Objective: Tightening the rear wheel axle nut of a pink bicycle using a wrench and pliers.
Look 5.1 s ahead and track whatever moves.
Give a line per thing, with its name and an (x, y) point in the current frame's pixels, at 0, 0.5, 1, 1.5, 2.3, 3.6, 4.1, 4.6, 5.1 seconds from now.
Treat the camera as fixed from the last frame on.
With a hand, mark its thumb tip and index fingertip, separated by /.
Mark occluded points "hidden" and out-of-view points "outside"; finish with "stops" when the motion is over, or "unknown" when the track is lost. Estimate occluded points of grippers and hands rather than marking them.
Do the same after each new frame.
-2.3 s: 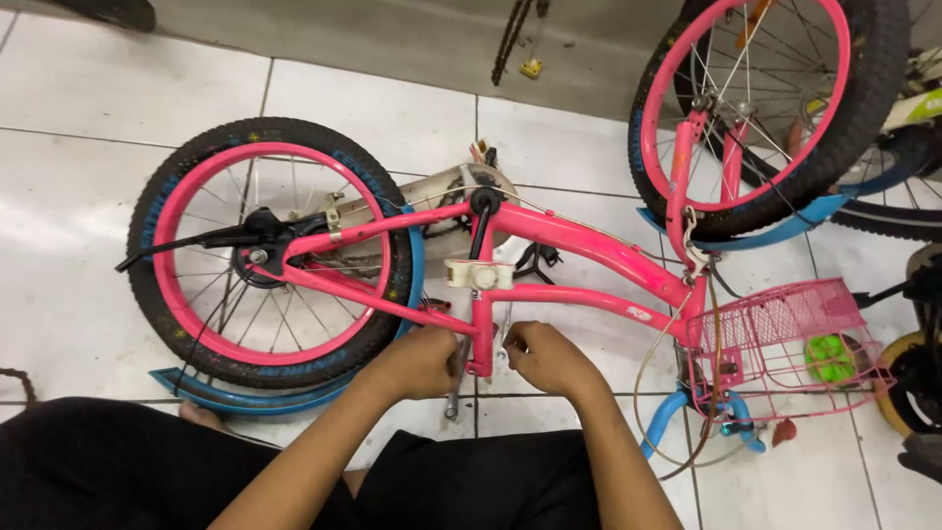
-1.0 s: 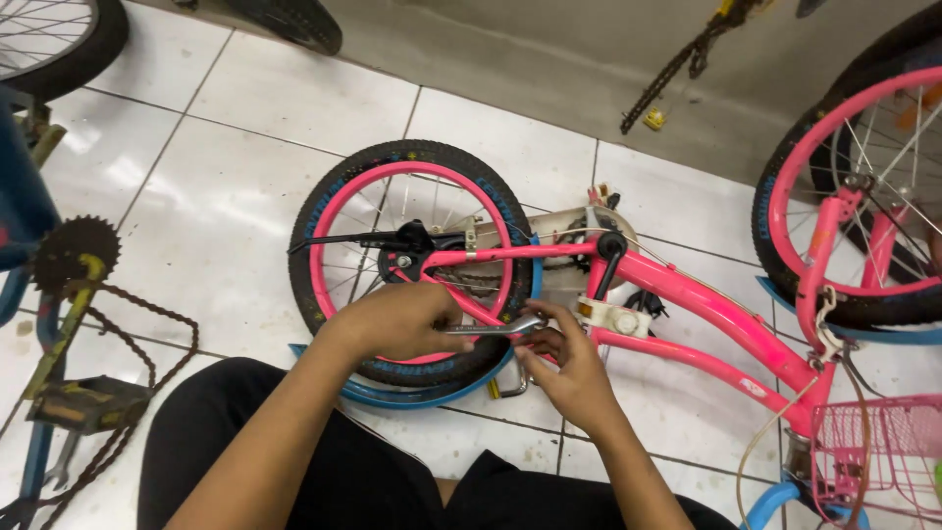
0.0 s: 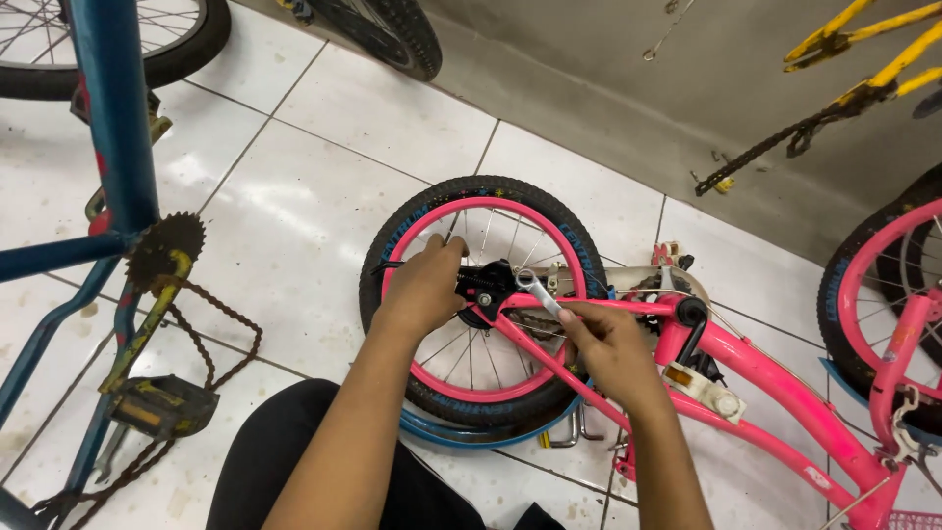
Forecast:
silver ring wrench: (565, 319) (567, 310) (565, 279) (564, 286) (548, 348) (490, 381) (473, 380) (490, 378) (563, 326)
left hand: (458, 309)/(460, 261) (462, 282)/(463, 269) (469, 302)/(469, 269) (468, 313)/(452, 274) (506, 343)/(453, 271) (478, 290)/(463, 296) (483, 295)/(462, 245) (463, 316)/(489, 267) (460, 313)/(492, 269)
right hand: (562, 314)/(548, 309) (526, 308)/(524, 309) (526, 286)/(526, 282) (524, 294)/(541, 292) (510, 331)/(537, 365) (486, 366)/(478, 385) (471, 360)/(463, 379) (473, 362)/(481, 369) (546, 338)/(558, 337)

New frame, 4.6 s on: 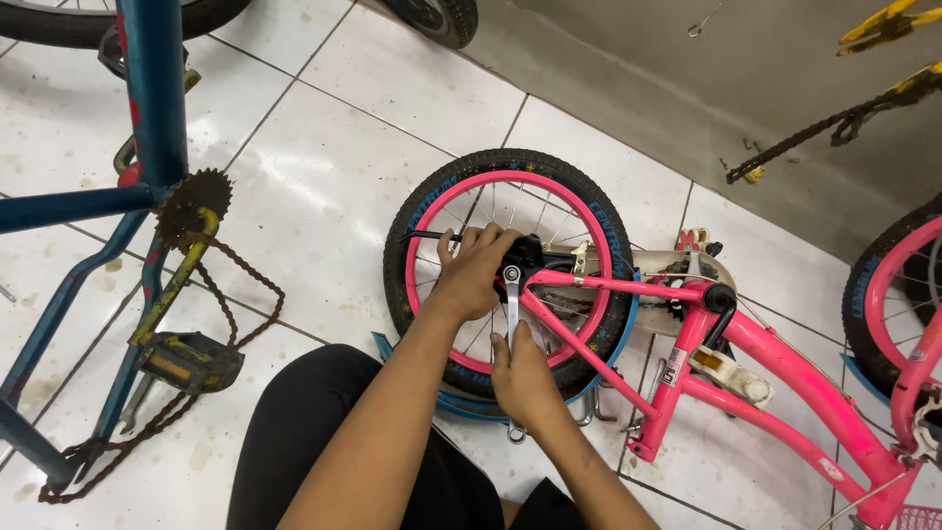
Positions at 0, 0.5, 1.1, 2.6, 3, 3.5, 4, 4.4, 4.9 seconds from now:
silver ring wrench: (514, 353) (591, 305) (605, 257) (526, 353) (557, 339) (559, 335) (593, 296) (594, 265) (568, 343)
left hand: (489, 291)/(519, 242) (487, 287)/(522, 245) (485, 286)/(519, 242) (506, 258)/(517, 238) (498, 290)/(522, 241) (494, 282)/(527, 239) (494, 275)/(528, 238) (493, 275)/(529, 238) (493, 304)/(521, 247)
right hand: (497, 337)/(504, 344) (574, 316)/(585, 316) (581, 275)/(599, 250) (518, 341)/(506, 356) (561, 356)/(563, 346) (561, 338)/(562, 333) (586, 298)/(582, 285) (589, 273)/(579, 266) (558, 333)/(550, 343)

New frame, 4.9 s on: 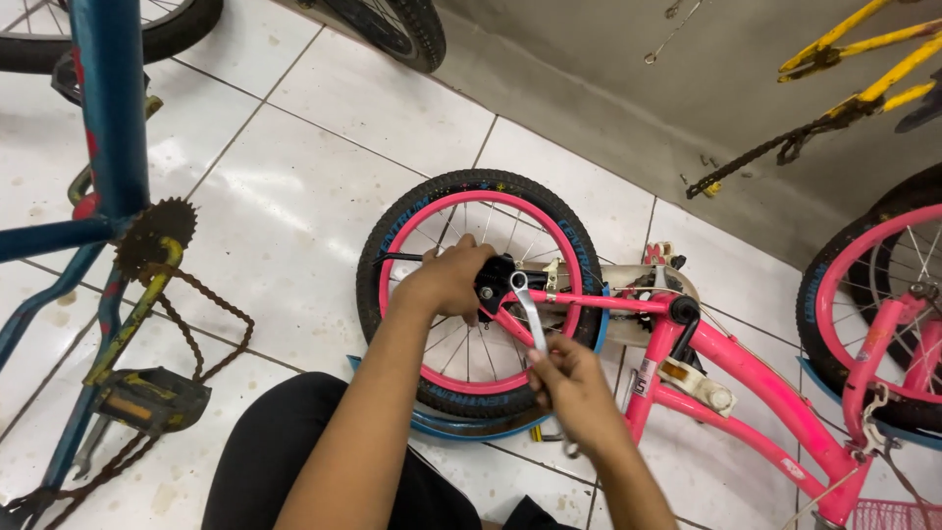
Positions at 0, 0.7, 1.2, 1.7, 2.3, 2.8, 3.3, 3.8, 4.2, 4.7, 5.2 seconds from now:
silver ring wrench: (543, 362) (468, 375) (522, 366) (566, 310) (588, 277) (501, 385) (478, 381) (470, 376) (467, 374) (547, 351) (559, 268)
left hand: (469, 326)/(494, 268) (480, 289)/(493, 259) (464, 304)/(487, 263) (468, 300)/(493, 266) (463, 297)/(490, 262) (491, 283)/(494, 261) (487, 287)/(491, 259) (481, 289)/(493, 259) (477, 286)/(494, 262) (468, 311)/(490, 264) (467, 299)/(490, 260)
right hand: (533, 353)/(526, 363) (459, 358)/(459, 368) (507, 361)/(509, 354) (558, 322)/(549, 303) (580, 285)/(574, 274) (482, 370)/(489, 364) (465, 368)/(470, 365) (460, 358)/(465, 360) (457, 359)/(459, 359) (536, 364)/(530, 334) (556, 286)/(541, 254)

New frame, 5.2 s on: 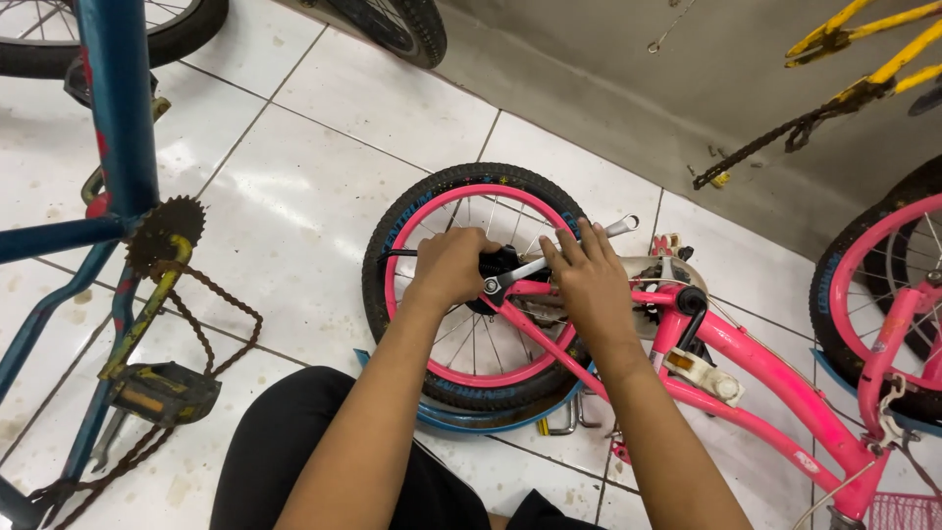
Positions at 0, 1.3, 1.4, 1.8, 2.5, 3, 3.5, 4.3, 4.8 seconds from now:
silver ring wrench: (561, 256) (504, 365) (498, 367) (487, 368) (550, 334) (568, 275) (552, 339) (469, 364) (469, 363)
left hand: (469, 289)/(492, 249) (488, 290)/(492, 284) (481, 278)/(490, 269) (483, 290)/(486, 239) (471, 286)/(486, 260) (472, 294)/(486, 261) (479, 263)/(488, 246) (469, 272)/(481, 256) (475, 275)/(481, 254)
right hand: (559, 274)/(543, 243) (498, 358)/(500, 356) (494, 357)/(496, 354) (481, 351)/(481, 350) (541, 339)/(539, 322) (562, 278)/(568, 267) (546, 343)/(538, 343) (463, 352)/(463, 359) (460, 351)/(454, 355)

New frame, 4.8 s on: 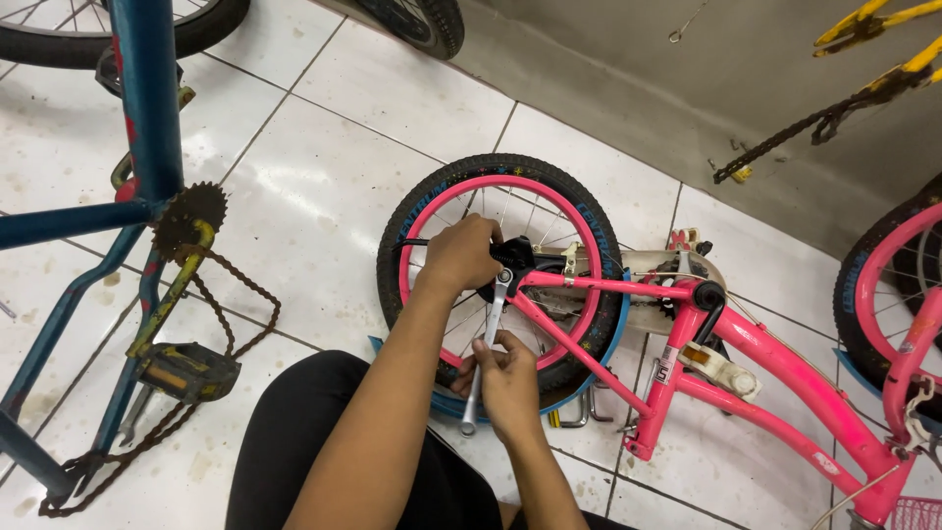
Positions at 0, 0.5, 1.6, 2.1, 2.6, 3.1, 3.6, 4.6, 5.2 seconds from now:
silver ring wrench: (486, 352) (582, 304) (551, 337) (489, 353) (470, 345) (585, 307) (586, 261) (502, 361) (538, 351)
left hand: (493, 265)/(499, 244) (497, 263)/(503, 249) (510, 259)/(505, 255) (505, 266)/(497, 251) (503, 264)/(494, 247) (500, 271)/(499, 248) (495, 273)/(498, 248) (486, 260)/(499, 264) (493, 269)/(500, 255)
right hand: (477, 340)/(471, 344) (584, 327)/(575, 296) (539, 332)/(533, 327) (480, 348)/(479, 350) (461, 337)/(454, 328) (574, 314)/(571, 301) (587, 269)/(577, 261) (495, 355)/(492, 360) (527, 345)/(527, 334)

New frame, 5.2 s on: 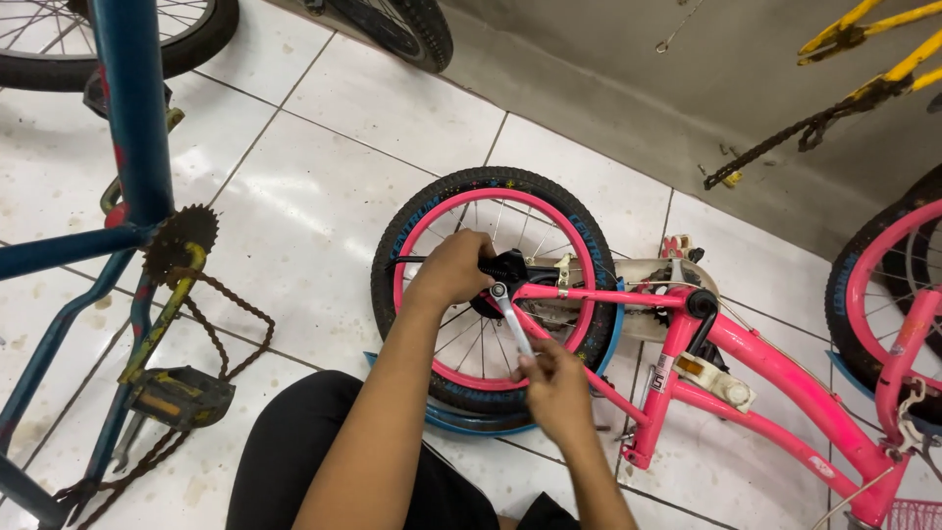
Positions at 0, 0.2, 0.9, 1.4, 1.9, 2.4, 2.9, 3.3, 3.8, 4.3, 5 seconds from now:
silver ring wrench: (531, 362) (573, 320) (594, 303) (511, 369) (499, 372) (489, 373) (482, 369) (566, 335) (581, 284) (557, 334) (502, 371)
left hand: (484, 282)/(492, 268) (489, 290)/(492, 261) (490, 297)/(493, 263) (508, 279)/(494, 265) (500, 286)/(493, 263) (482, 276)/(494, 264) (493, 281)/(493, 262) (489, 286)/(493, 258) (490, 293)/(494, 258) (483, 295)/(493, 260) (483, 280)/(494, 263)
right hand: (521, 357)/(521, 345) (564, 325)/(562, 315) (584, 308)/(585, 299) (502, 361)/(498, 367) (490, 363)/(489, 358) (479, 360)/(481, 364) (472, 360)/(474, 365) (554, 339)/(549, 321) (591, 285)/(568, 276) (553, 340)/(543, 334) (494, 363)/(495, 360)

